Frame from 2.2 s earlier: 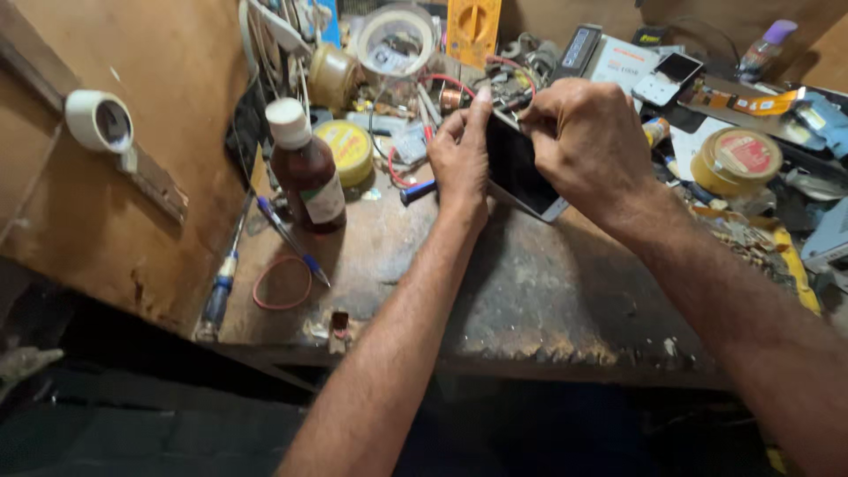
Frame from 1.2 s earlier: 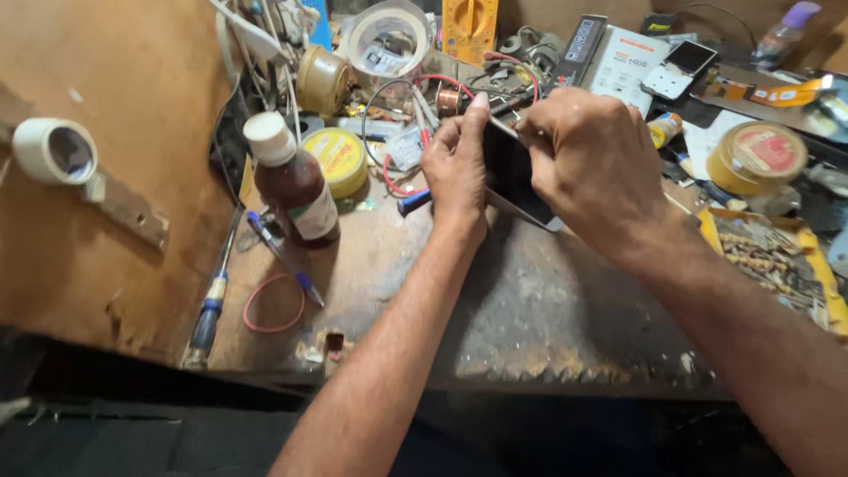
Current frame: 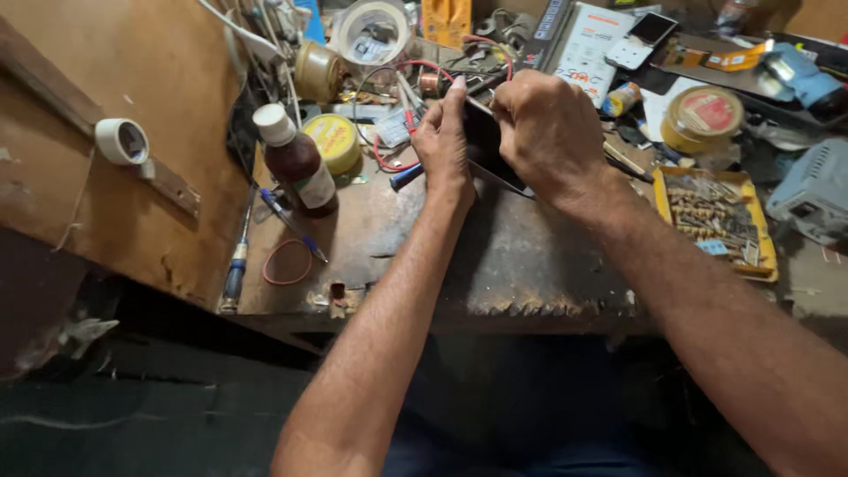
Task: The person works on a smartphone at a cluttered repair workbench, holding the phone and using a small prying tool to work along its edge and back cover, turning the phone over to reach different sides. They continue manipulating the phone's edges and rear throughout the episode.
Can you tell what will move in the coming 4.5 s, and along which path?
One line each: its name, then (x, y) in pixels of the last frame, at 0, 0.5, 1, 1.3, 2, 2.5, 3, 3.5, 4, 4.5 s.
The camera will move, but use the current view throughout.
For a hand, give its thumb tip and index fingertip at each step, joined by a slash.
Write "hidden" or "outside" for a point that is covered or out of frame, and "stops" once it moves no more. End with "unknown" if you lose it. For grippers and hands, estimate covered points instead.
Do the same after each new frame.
white and gold smartphone: (485, 143) (486, 148) (498, 155) (484, 149) (507, 164) (509, 166) (516, 162) (513, 164) (516, 166) (508, 164)
thin metal prying tool: (493, 98) (497, 107) (501, 116) (505, 117) (513, 121) (516, 128) (524, 111) (520, 122) (518, 121) hidden
left hand: (455, 78)/(466, 101) (469, 99)/(472, 121) (470, 103)/(475, 125) (467, 100)/(473, 121) (471, 105)/(476, 132) (475, 114)/(483, 128) (476, 109)/(483, 117) (479, 108)/(487, 115) (481, 108)/(488, 115) (482, 108)/(489, 123)
right hand: (497, 105)/(498, 108) (510, 138)/(509, 137) (506, 120)/(507, 117) (509, 153)/(505, 143) (513, 126)/(511, 110) (520, 135)/(517, 122) (525, 120)/(523, 105) (519, 128)/(518, 111) (518, 129)/(514, 115) (517, 130)/(514, 120)

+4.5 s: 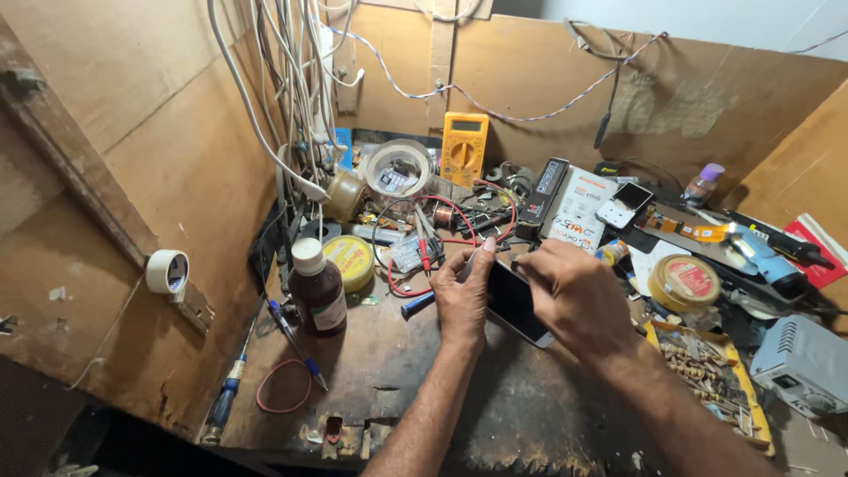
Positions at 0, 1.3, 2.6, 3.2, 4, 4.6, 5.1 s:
white and gold smartphone: (510, 299) (501, 273) (484, 265) (486, 264) (481, 279) (490, 279) (493, 281)
thin metal prying tool: hidden (572, 263) (516, 285) (510, 280) (498, 294) (520, 305) (514, 303)
left hand: (490, 246)/(494, 258) (499, 238)/(516, 256) (477, 241)/(481, 237) (468, 237)/(484, 237) (462, 241)/(493, 247) (469, 243)/(490, 257) (468, 236)/(488, 270)
right hand: (524, 275)/(522, 266) (550, 265)/(560, 255) (520, 286)/(516, 286) (508, 283)/(509, 277) (498, 297)/(496, 299) (507, 306)/(509, 290) (514, 308)/(512, 313)

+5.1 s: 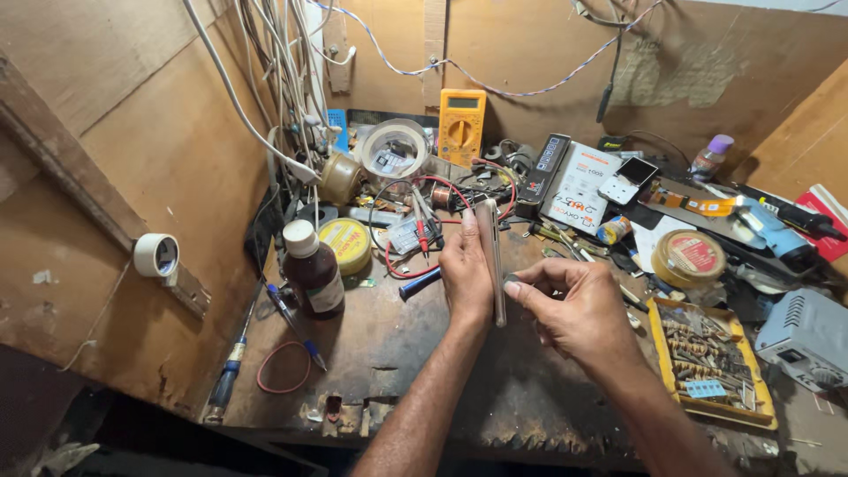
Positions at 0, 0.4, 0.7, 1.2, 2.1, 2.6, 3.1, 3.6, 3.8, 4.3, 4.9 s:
white and gold smartphone: (493, 261) (490, 264) (486, 257) (490, 260) (493, 243) (495, 251) (495, 248) (474, 247) (478, 244) (484, 248) (488, 253)
thin metal prying tool: (513, 282) (508, 287) (510, 290) (513, 294) (539, 302) (542, 313) (517, 280) (524, 293) (511, 283) (503, 278) hidden
left hand: (467, 216)/(488, 250) (466, 218)/(486, 253) (461, 220)/(478, 252) (463, 218)/(482, 255) (488, 212)/(488, 223) (501, 220)/(497, 224) (503, 217)/(488, 222) (463, 211)/(474, 232) (467, 209)/(478, 232) (469, 210)/(480, 245) (476, 209)/(492, 231)

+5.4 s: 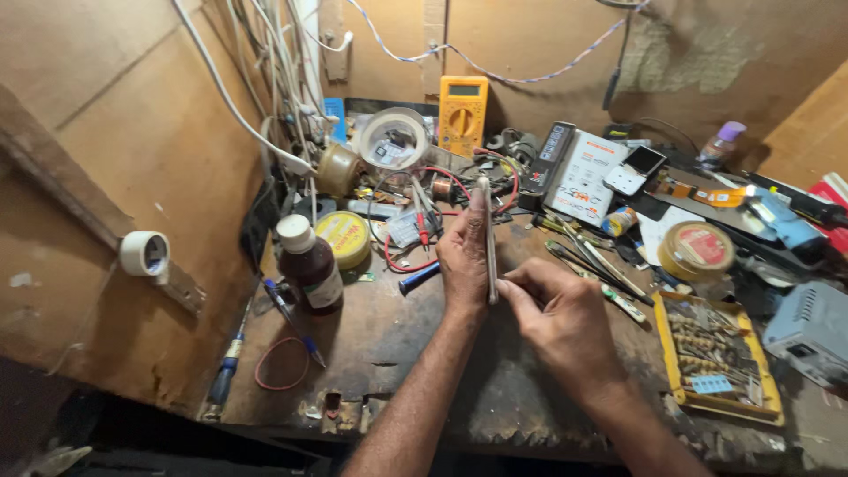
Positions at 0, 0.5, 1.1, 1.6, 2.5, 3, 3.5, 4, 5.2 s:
white and gold smartphone: (489, 244) (492, 243) (486, 239) (474, 242) (496, 224) (469, 216) (463, 218) (466, 220) (475, 225)
thin metal prying tool: hidden (513, 281) (535, 298) (553, 312) (549, 271) (539, 247) (538, 263) (528, 268) (544, 260)
left hand: (474, 201)/(488, 235) (477, 203)/(487, 214) (475, 203)/(481, 213) (439, 214)/(494, 212) (484, 208)/(482, 188) (445, 182)/(457, 194) (438, 180)/(452, 196) (442, 185)/(451, 202) (494, 201)/(466, 187)
right hand: (500, 285)/(508, 287) (507, 283)/(510, 291) (506, 292)/(514, 291) (545, 268)/(541, 272) (554, 268)/(552, 272) (528, 249)/(533, 243) (521, 260)/(528, 251) (514, 266)/(520, 253) (532, 255)/(534, 245)

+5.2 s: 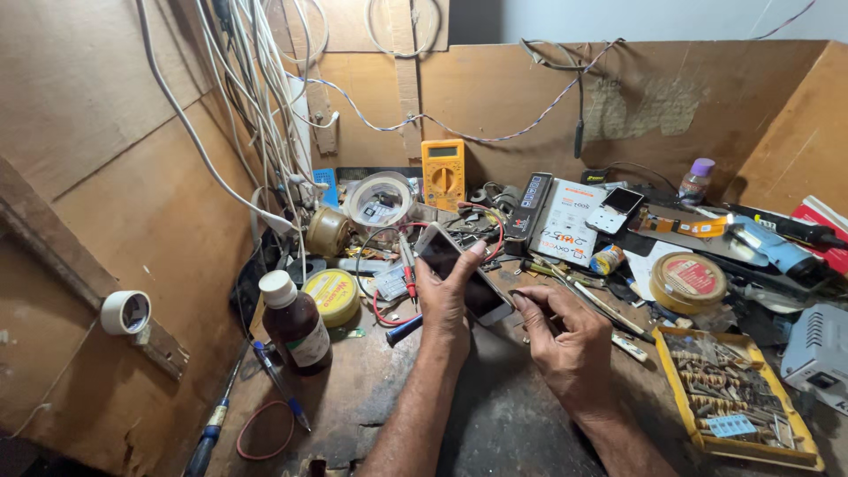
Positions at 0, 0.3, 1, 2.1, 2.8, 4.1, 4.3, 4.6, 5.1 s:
white and gold smartphone: (462, 274) (461, 275) (461, 273) (464, 271) (456, 270) (469, 285) (469, 285) stops
thin metal prying tool: (533, 302) (529, 303) (535, 313) (529, 302) (523, 296) stops
left hand: (478, 249)/(451, 239) (482, 247)/(448, 234) (492, 249)/(441, 230) (499, 252)/(445, 238) (491, 253)/(436, 240) (449, 239)/(441, 256) (450, 240)/(443, 264) stops

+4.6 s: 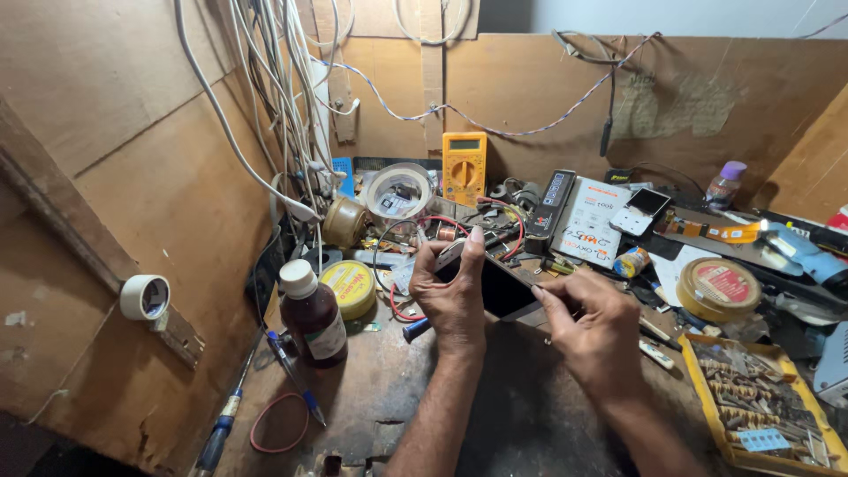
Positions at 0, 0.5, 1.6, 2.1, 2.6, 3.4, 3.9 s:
thin metal prying tool: (543, 290) (543, 295) (555, 301) (569, 290) (575, 308) (570, 303) hidden
left hand: (475, 235)/(464, 258) (477, 238)/(468, 262) (488, 238)/(477, 258) (472, 236)/(463, 253) (489, 240)/(480, 256) stops
right hand: (541, 291)/(541, 285) (542, 306)/(544, 295) (548, 304)/(551, 289) (568, 291)/(566, 281) (557, 299)/(554, 281) (555, 298)/(553, 282) (549, 316)/(542, 283)

